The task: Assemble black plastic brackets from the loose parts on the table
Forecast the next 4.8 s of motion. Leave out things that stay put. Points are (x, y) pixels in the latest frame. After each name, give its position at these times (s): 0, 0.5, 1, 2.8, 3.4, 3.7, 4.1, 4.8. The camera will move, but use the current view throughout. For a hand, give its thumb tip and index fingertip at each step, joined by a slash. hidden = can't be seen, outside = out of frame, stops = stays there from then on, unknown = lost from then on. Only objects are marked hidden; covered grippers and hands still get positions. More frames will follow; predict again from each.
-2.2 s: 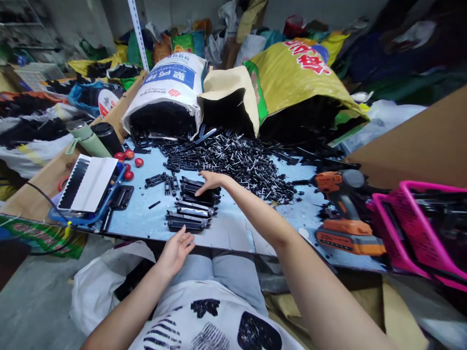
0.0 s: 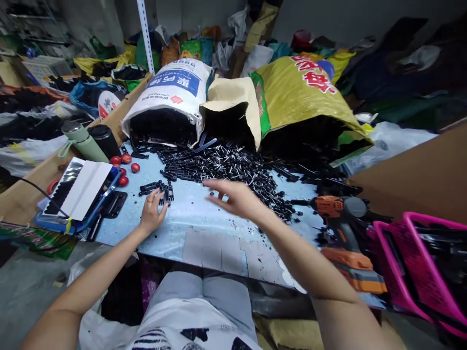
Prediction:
long black plastic channel: hidden hidden hidden hidden hidden (260, 154) (254, 171) (228, 243)
left hand: (166, 203)/(164, 192) (150, 145)/(142, 142) (148, 140)/(142, 138) (213, 263)/(220, 272) (198, 243)/(203, 235) (203, 242)/(208, 233) (201, 241)/(206, 234) (202, 241)/(201, 232)
right hand: (213, 195)/(206, 179) (223, 252)/(221, 242) unknown

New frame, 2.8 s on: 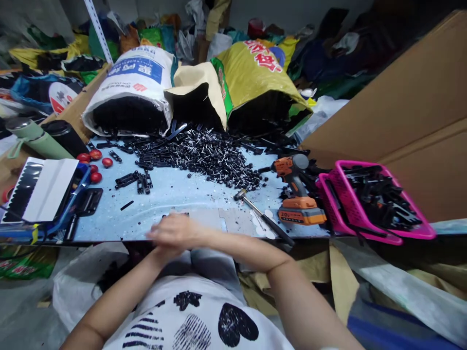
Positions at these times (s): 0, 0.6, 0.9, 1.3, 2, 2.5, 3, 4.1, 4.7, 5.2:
short black plastic link: hidden (183, 217) (186, 218) (184, 219) (180, 215) (189, 211) (188, 202) hidden hidden (165, 223)
long black plastic channel: hidden hidden (227, 135) (221, 148) (207, 214) (202, 217) (196, 208) (198, 219) (186, 220) (187, 219)
left hand: (195, 232)/(202, 240) (180, 220)/(184, 213) (185, 219)/(189, 210) (184, 220)/(187, 213) (183, 216)/(182, 209) (187, 216)/(189, 205) (185, 207)/(189, 198) (190, 218)/(197, 213) (180, 221)/(185, 215) (200, 230)/(195, 215)
right hand: (162, 224)/(156, 219) (220, 136)/(225, 134) (227, 132)/(230, 133) (236, 151)/(234, 147) (202, 209)/(204, 199) (195, 216)/(191, 202) (190, 213)/(188, 195) unknown

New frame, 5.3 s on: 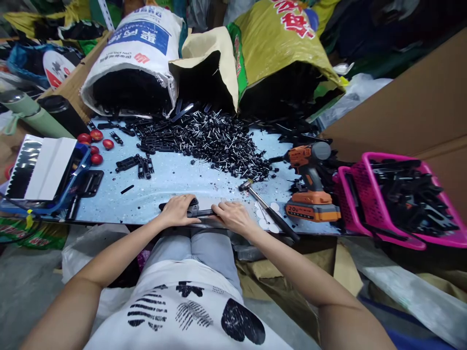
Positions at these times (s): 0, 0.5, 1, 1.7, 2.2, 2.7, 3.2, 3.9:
short black plastic link: (163, 206) (178, 218) (180, 213) (180, 213) (180, 213) (180, 213) (182, 227) (187, 270)
long black plastic channel: (188, 204) (191, 200) (193, 200) (192, 201) (191, 200) (193, 200) (201, 205) (203, 273)
black plastic lever arm: (206, 212) (212, 208) (216, 211) (216, 211) (211, 211) (212, 211) (211, 210) (221, 269)
left hand: (201, 220)/(196, 200) (204, 200)/(202, 189) (191, 168)/(191, 169) (177, 195)/(175, 198) (173, 204)/(173, 192) (173, 205)/(179, 197) (195, 214)/(200, 201) (178, 261)/(189, 256)
right hand: (211, 215)/(216, 210) (216, 211)/(220, 206) (213, 168)/(212, 166) (211, 196)/(210, 196) (212, 214)/(209, 199) (214, 215)/(210, 198) (213, 214)/(209, 200) (232, 287)/(217, 257)

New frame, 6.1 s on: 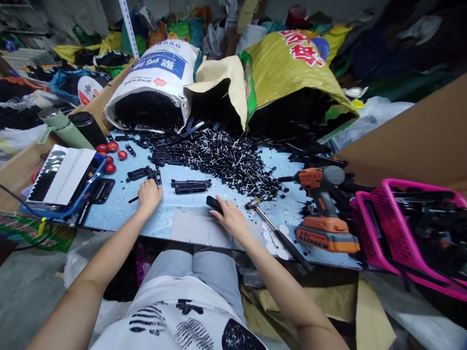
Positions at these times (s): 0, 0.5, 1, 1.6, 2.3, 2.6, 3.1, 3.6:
short black plastic link: (152, 179) (149, 182) (196, 202) (197, 197) (202, 208) (206, 205) (199, 200) (189, 219)
long black plastic channel: (215, 205) (211, 212) (214, 215) (206, 215) (214, 207) (215, 206) (205, 202) (201, 219)
left hand: (161, 186)/(154, 183) (153, 182)/(147, 179) (194, 204)/(198, 194) (194, 203)/(199, 191) (200, 215)/(204, 202) (200, 213)/(205, 199) (196, 208)/(201, 193) (185, 207)/(183, 198)
right hand: (214, 212)/(216, 198) (210, 215)/(209, 204) (214, 201)/(210, 193) (202, 223)/(198, 206) (207, 214)/(204, 196) (207, 212)/(206, 192) (200, 212)/(204, 188) (193, 205)/(193, 192)

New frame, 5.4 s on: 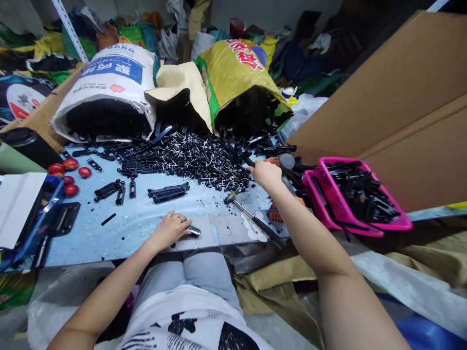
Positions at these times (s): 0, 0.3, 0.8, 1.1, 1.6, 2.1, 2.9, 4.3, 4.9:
short black plastic link: hidden hidden (158, 231) (155, 232) (175, 233) (175, 233) (175, 233) (171, 229) (181, 239)
long black plastic channel: (190, 229) (183, 225) (183, 227) (181, 228) (182, 220) (182, 220) (181, 221) stops
black plastic lever arm: hidden (219, 216) (207, 241) (207, 239) (208, 231) (219, 233) stops
left hand: (189, 230)/(193, 223) (182, 229)/(183, 224) (197, 242)/(192, 223) (192, 238)/(188, 224) (190, 191)/(189, 185) (182, 174)/(181, 172) (161, 221)/(162, 219) (176, 235)/(169, 242) (183, 232)/(178, 228)

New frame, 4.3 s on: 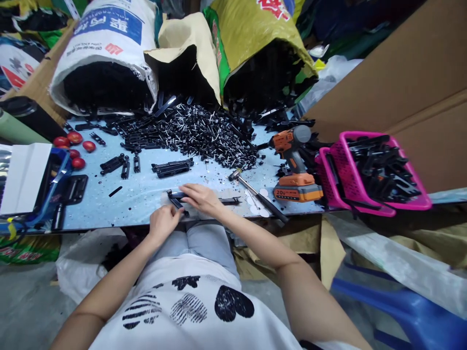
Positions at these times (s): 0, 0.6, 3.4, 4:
short black plastic link: (176, 203) (185, 212) hidden hidden
long black plastic channel: (181, 195) (184, 197) (170, 154) (170, 154)
long black plastic channel: hidden hidden (209, 122) (196, 124)
short black plastic link: (125, 168) (125, 168) (123, 164) (149, 177)
left hand: (180, 208)/(174, 214) (187, 205)/(182, 202) (129, 170)/(117, 170) (156, 177)/(157, 170)
right hand: (185, 200)/(181, 191) (190, 203)/(186, 191) (222, 122)/(223, 125) (195, 129)/(195, 121)

